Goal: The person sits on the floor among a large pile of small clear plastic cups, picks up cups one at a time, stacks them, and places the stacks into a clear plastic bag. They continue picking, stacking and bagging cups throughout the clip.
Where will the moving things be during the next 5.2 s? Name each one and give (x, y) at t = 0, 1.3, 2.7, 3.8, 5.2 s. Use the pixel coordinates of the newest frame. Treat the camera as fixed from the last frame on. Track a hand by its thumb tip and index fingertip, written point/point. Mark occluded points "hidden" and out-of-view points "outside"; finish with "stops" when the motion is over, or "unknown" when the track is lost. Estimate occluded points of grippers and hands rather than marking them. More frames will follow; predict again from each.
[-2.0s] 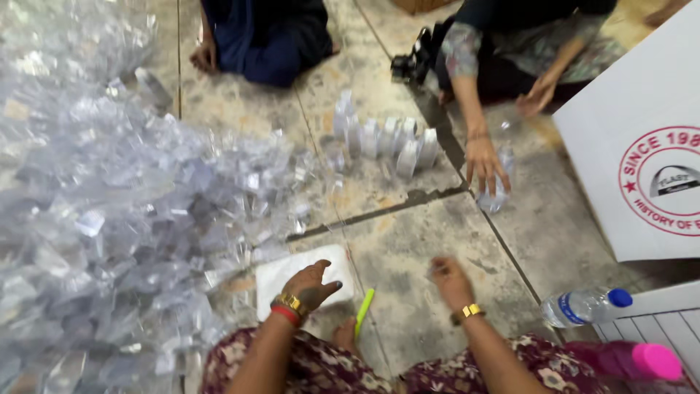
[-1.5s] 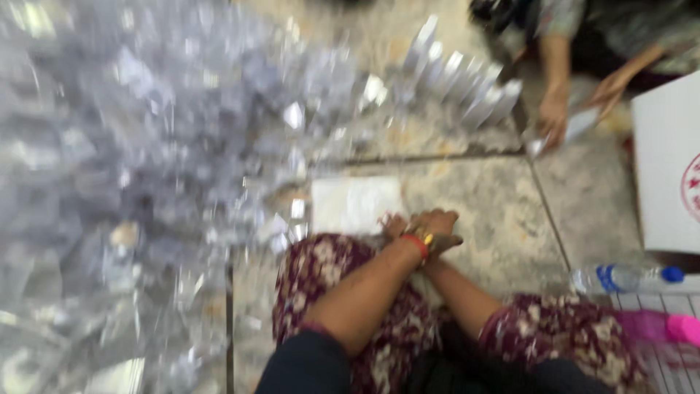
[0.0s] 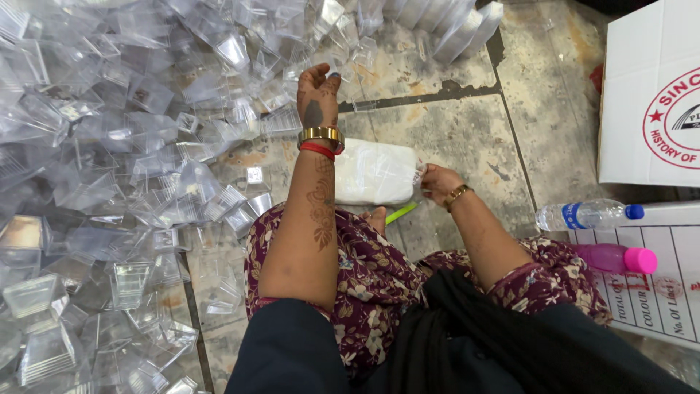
white pack of plastic bags: (374, 173) (348, 172) (329, 161) stops
bunch of thin clear plastic bags: hidden (419, 172) (434, 222) (431, 232) (444, 257)
left hand: (337, 75)/(328, 63) (314, 149)/(333, 145) (438, 189)/(435, 174) (443, 181)/(437, 183) (411, 156)/(414, 164)
right hand: (415, 178)/(415, 170) (448, 177)/(457, 160) (443, 193)/(437, 194) (452, 188)/(449, 185) (450, 197)/(439, 202)

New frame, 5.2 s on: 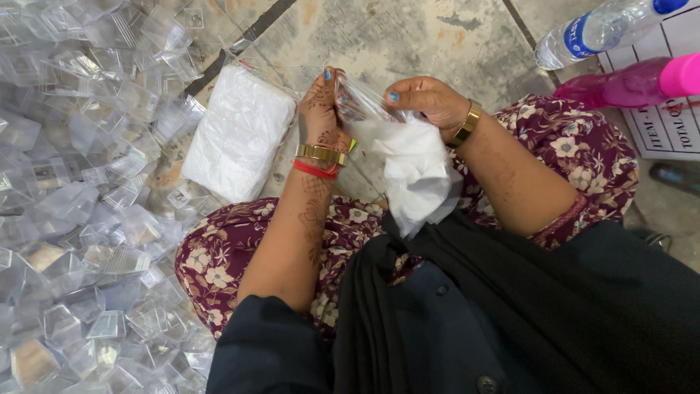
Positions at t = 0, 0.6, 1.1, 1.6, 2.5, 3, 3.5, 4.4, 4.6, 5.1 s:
bunch of thin clear plastic bags: (416, 170) (418, 159) (450, 109) (437, 128) (432, 158) (430, 152) (429, 155) (438, 150) (408, 96) (416, 142)
stack of clear plastic cups: hidden hidden outside outside (390, 76) stops
left hand: (327, 68)/(339, 73) (331, 74)/(342, 79) outside unknown
right hand: (392, 98)/(385, 107) (399, 107)/(395, 101) (435, 49)/(433, 59) (413, 80)/(411, 90) (410, 125)/(403, 128) (408, 119)/(406, 122) (406, 123)/(410, 128) (412, 103)/(412, 112) (407, 44)/(407, 51) (409, 95)/(408, 92)

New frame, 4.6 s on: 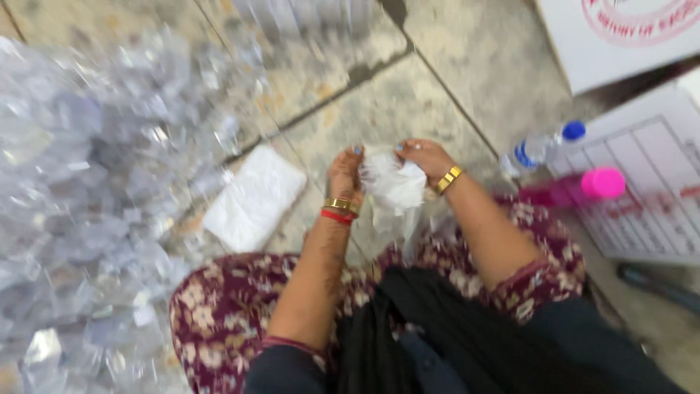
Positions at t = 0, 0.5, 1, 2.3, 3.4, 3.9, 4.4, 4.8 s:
bunch of thin clear plastic bags: (399, 188) (406, 228) (408, 233) (414, 217) (410, 205) (464, 150) (428, 185) (426, 190)
stack of clear plastic cups: (380, 169) (380, 169) (380, 169) (380, 169) (389, 177) (453, 86) outside outside
stack of clear plastic cups: hidden (358, 13) (392, 62) (383, 146) (392, 159) (459, 51) outside outside
single clear plastic bag: hidden hidden hidden hidden (396, 159) (458, 58) (468, 1) (468, 1)
left hand: (362, 153)/(366, 161) (366, 67)/(339, 53) (396, 85)/(385, 52) (408, 170)/(402, 168) (382, 190)/(371, 162) (433, 95)/(421, 94) (306, 21)/(303, 13) (361, 173)/(362, 163)
right hand: (400, 150)/(400, 155) (402, 189)/(402, 187) (395, 191)/(399, 193) (423, 172)/(415, 166) (410, 149)/(410, 146) (495, 113)/(494, 112) (435, 141)/(433, 140) (419, 138)/(417, 138)

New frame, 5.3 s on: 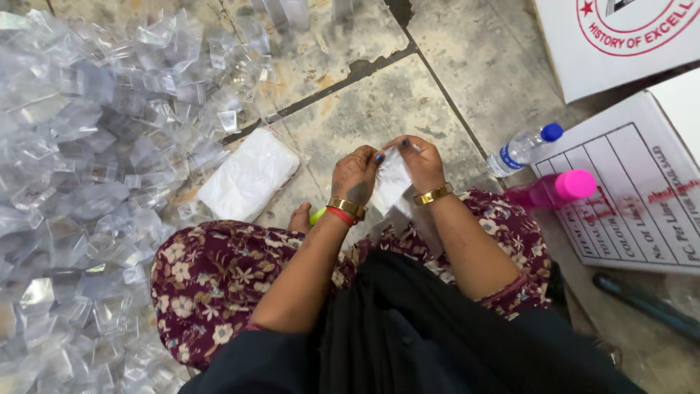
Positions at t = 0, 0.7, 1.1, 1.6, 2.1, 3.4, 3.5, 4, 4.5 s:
bunch of thin clear plastic bags: (393, 186) (395, 210) (388, 217) (416, 212) (405, 235) (403, 259) (424, 268) (402, 248) (415, 244)
left hand: (382, 154)/(377, 156) (355, 155)/(362, 160) (372, 180)/(372, 179) (330, 167)/(336, 166) (348, 185)/(348, 184) (361, 192)/(361, 186) (346, 194)/(349, 197) (374, 187)/(380, 191) (354, 176)/(360, 174)
right hand: (395, 143)/(389, 146) (400, 151)/(389, 162) (387, 166)/(378, 170) (417, 156)/(408, 157) (383, 183)/(374, 186) (400, 211)/(397, 205) (427, 207)/(419, 196) (401, 207)/(392, 193) (405, 208)/(395, 199)

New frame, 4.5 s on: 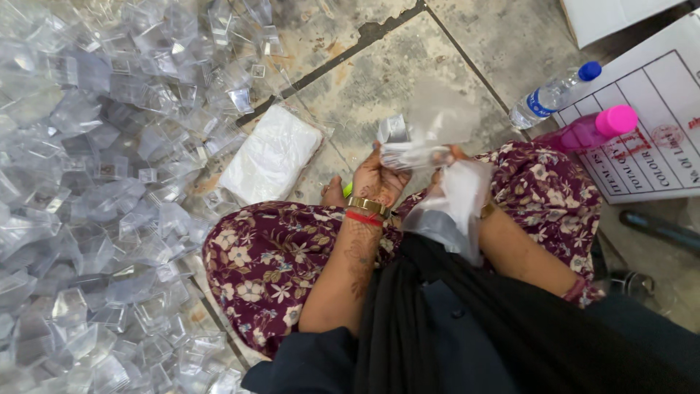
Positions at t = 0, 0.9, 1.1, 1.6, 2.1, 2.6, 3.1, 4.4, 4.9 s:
bunch of thin clear plastic bags: (454, 202) (416, 178) (415, 187) (415, 197) (416, 197) (413, 192) (416, 158) (431, 204) (432, 204)
stack of clear plastic cups: hidden outside outside outside outside (342, 83) (371, 105) (402, 115) (402, 115)
left hand: (380, 143)/(387, 140) (364, 131)/(351, 124) (348, 66)/(313, 55) (284, 13)/outside (286, 3)/outside (341, 101)/(330, 76) (381, 141)/(359, 105) (413, 166)/(410, 163) (412, 171)/(406, 175)
right hand: (444, 167)/(432, 159) (401, 142)/(402, 142) (404, 153)/(403, 151) (402, 162)/(405, 163) (404, 159)/(405, 159) (398, 158)/(401, 157) (406, 123)/(417, 125) (428, 159)/(425, 160) (427, 168)/(424, 165)

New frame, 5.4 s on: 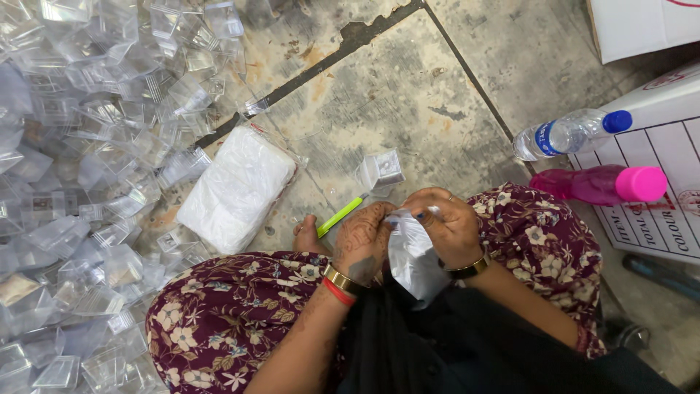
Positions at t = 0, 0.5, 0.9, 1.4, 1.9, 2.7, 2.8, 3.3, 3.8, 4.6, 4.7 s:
bunch of thin clear plastic bags: (416, 257) (413, 261) (411, 262) (419, 254) (416, 205) (464, 134) (463, 140) (438, 174) (425, 160) (403, 191) (409, 202)
stack of clear plastic cups: (375, 176) (375, 176) (375, 176) (375, 176) (397, 151) (428, 115) (440, 83) (455, 20) stops
stack of clear plastic cups: (384, 167) (384, 167) (384, 167) (384, 167) (404, 121) (425, 73) (439, 35) outside stops
stack of clear plastic cups: hidden hidden outside outside outside outside outside outside (360, 136) (375, 139) (375, 139)
single clear plastic bag: hidden hidden hidden (395, 214) (399, 162) (426, 94) (439, 56) outside stops
left hand: (391, 221)/(393, 209) (406, 227)/(394, 204) (389, 216)/(388, 211) (354, 192)/(361, 194) (358, 135)/(358, 129) (433, 117)/(416, 110) (433, 70)/(413, 72) outside (351, 135)/(351, 114) (370, 151)/(373, 149) (354, 150)/(360, 147)
right hand: (411, 212)/(406, 210) (408, 221)/(404, 214) (403, 217)/(401, 209) (436, 207)/(424, 216) (420, 140)/(413, 134) (487, 88)/(489, 78) (486, 90)/(486, 81) (430, 118)/(426, 111) (431, 99)/(424, 103) (413, 142)/(402, 143) (411, 156)/(402, 158)

